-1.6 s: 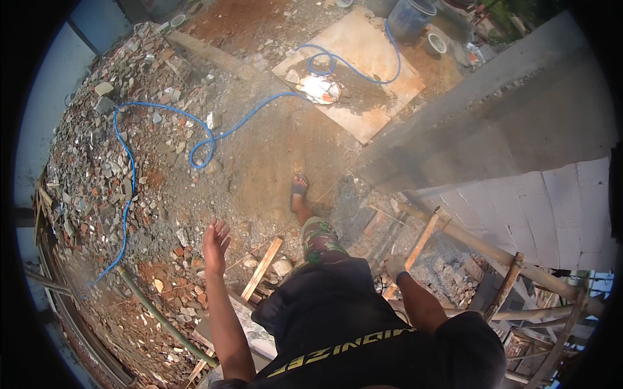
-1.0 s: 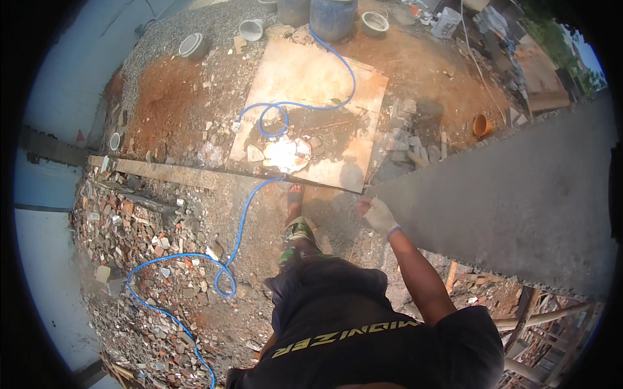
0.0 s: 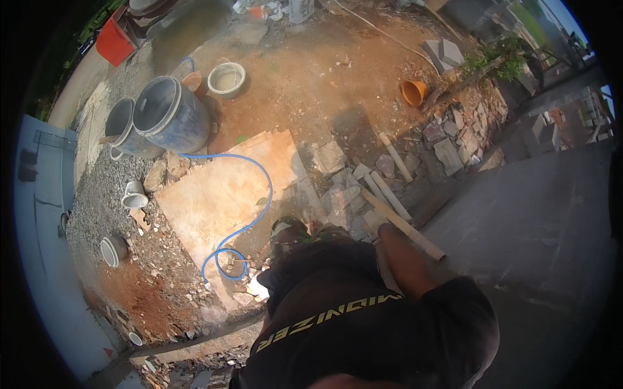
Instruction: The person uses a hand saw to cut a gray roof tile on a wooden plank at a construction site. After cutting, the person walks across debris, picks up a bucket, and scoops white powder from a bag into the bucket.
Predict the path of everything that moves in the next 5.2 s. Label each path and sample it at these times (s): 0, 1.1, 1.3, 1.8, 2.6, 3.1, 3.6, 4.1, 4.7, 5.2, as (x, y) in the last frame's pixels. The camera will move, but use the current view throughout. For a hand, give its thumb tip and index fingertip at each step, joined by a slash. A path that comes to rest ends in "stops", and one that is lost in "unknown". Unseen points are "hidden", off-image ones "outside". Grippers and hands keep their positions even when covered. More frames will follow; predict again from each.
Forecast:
white plastic bucket with string handle: (227, 81) (227, 81) (227, 81) (227, 82) (248, 54) (254, 43) (262, 39) (280, 28) (284, 30) (287, 35)
left hand: (273, 284)/(276, 284) (246, 71)/(247, 77) (250, 95)/(248, 100) (234, 80)/(232, 88) (240, 56)/(245, 57) (260, 38)/(264, 46) (271, 32)/(265, 40) (282, 26)/(278, 30) (289, 37)/(285, 41) (297, 64)/(295, 72)
right hand: (365, 217)/(364, 218) (368, 80)/(367, 81) (367, 84)/(367, 88) (342, 55)/(342, 58) (278, 63)/(281, 65) (292, 64)/(293, 66) (322, 66)/(322, 68) (336, 54)/(335, 58) (308, 43)/(310, 44) (291, 43)/(292, 42)

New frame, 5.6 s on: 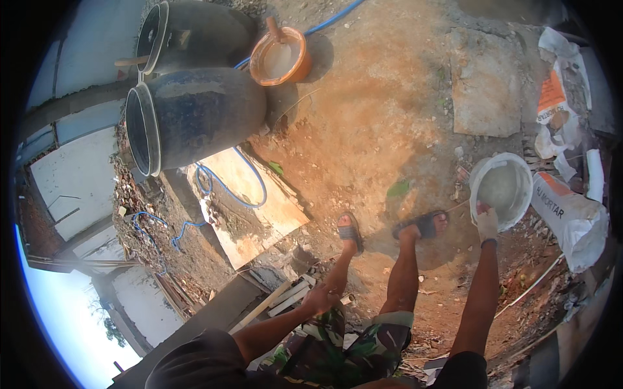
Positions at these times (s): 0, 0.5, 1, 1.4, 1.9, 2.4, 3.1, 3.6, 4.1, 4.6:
white plastic bucket with string handle: (500, 192) (501, 190) (471, 175) (478, 180) stops
orange plastic bucket: (395, 340) (395, 340) (395, 340) (395, 340) (395, 340) (395, 338) (435, 335) (504, 272) (505, 248) (496, 241)
left hand: (336, 298)/(334, 289) (329, 310)/(327, 294) (319, 307)/(319, 292) (272, 284)/(276, 272) (314, 289)/(316, 273) (362, 317)/(366, 307) (362, 335)/(361, 324) (358, 301)/(361, 292) (313, 283)/(310, 271) (357, 294)/(350, 286)
right hand: (477, 203)/(477, 205) (513, 196)/(515, 201) (484, 170)/(489, 171) (448, 181)/(456, 176) (390, 311)/(391, 311) (377, 335)/(375, 330) (418, 330)/(421, 329) (480, 271)/(486, 270) (478, 247)/(485, 248) (482, 262)/(486, 261)

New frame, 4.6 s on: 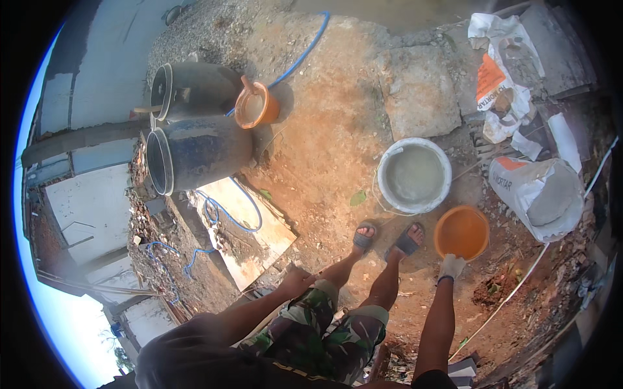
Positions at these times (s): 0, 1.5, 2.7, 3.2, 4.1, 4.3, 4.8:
steel trowel with wooden handle: (248, 87) (257, 88) (263, 108) (445, 334) (451, 331) (487, 316) (547, 250)
left hand: (316, 281)/(313, 277) (258, 86)/(252, 77) (240, 146)/(246, 146) (351, 229)/(349, 230) (392, 229)/(390, 227) (392, 231)/(392, 230) (411, 253)/(404, 244)
right hand: (451, 256)/(457, 255) (357, 210)/(355, 200) (266, 156)/(273, 153) (425, 328)/(426, 330) (437, 326)/(436, 326) (453, 323)/(449, 325) (525, 297)/(534, 287)

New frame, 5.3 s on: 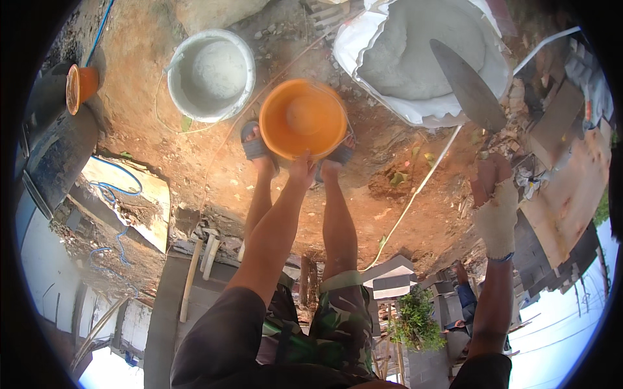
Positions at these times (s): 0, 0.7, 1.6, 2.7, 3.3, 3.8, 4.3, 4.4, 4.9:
white plastic bucket with string handle: (211, 76) (211, 76) (211, 76) (211, 76) (214, 75) (192, 94) (171, 157) (174, 163) (140, 156)
orange plastic bucket: (303, 121) (298, 133) (309, 120) (308, 108) stops
steel trowel with wooden handle: (474, 97) (336, 123) (335, 144) (351, 142) (247, 4) (173, 36) (125, 156) (130, 169) (139, 203)
left hand: (307, 151)/(307, 147) (286, 150)/(278, 147) (286, 132)/(281, 128) (262, 118)/(253, 129) (208, 118)/(197, 117) (181, 132)/(177, 126) (179, 174)/(178, 176) (189, 173)/(188, 174) (183, 152)/(184, 145)
right hand: (482, 180)/(493, 155) (369, 179)/(373, 168) (352, 188)/(356, 177) (354, 196)/(360, 185) (264, 56)/(266, 41) (209, 70)/(206, 54) (166, 148)/(154, 142) (165, 160)/(155, 155) (160, 184)/(152, 182)

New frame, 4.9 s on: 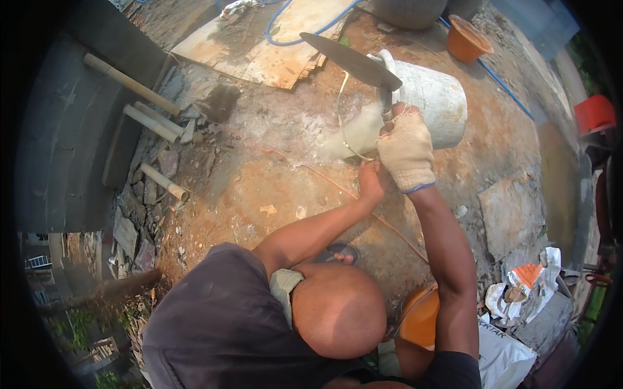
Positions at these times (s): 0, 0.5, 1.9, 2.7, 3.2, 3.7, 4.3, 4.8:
white plastic bucket with string handle: (421, 105) (443, 99) (474, 226) stops
orange plastic bucket: (420, 317) (420, 317) (420, 317) (420, 317) (420, 317) (431, 314) (533, 281) (527, 256)
steel trowel with wooden handle: (362, 67) (369, 81) (487, 227) (464, 239) (488, 233) (499, 256) (547, 374) outside
left hand: (385, 161)/(387, 161) (409, 148)/(426, 151) (440, 216)/(436, 212) (440, 227)/(437, 222) (439, 231)/(436, 227) (414, 285)/(411, 274) (520, 244)/(514, 247) (516, 243)/(511, 241)
right hand: (387, 127)/(394, 114) (408, 131)/(413, 128) (486, 262)/(489, 258) (476, 257)/(475, 255) (483, 258)/(481, 258) (483, 294)/(484, 290) outside/(519, 382) outside

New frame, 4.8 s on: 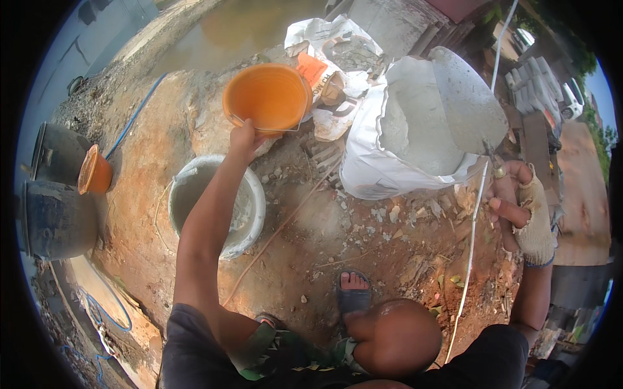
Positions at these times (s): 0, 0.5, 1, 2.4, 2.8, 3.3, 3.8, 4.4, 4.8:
white plastic bucket with string handle: (218, 206) (218, 206) (218, 206) (293, 222) (303, 223) (303, 222) (302, 222) (301, 223) (297, 224)
orange plastic bucket: (267, 99) (269, 80) stops
steel trowel with wooden handle: (473, 112) (472, 103) (429, 106) (438, 144) (434, 144) (433, 141) (444, 131) (428, 113) (297, 219)
left hand: (252, 120)/(255, 123) (247, 107)/(245, 113) (171, 238)/(160, 244) (266, 256)/(267, 254) (273, 251)/(273, 249) (279, 251)/(276, 246) (277, 247)/(271, 244) (278, 253)/(265, 238) (279, 253)/(268, 240)
right hand: (491, 198)/(496, 167) (501, 184)/(504, 155) (492, 118)/(495, 120) (469, 160)/(476, 160) (472, 165)/(468, 159) (462, 152)/(476, 166) (485, 150)/(502, 172) (492, 143)/(493, 159) (347, 223)/(358, 215)

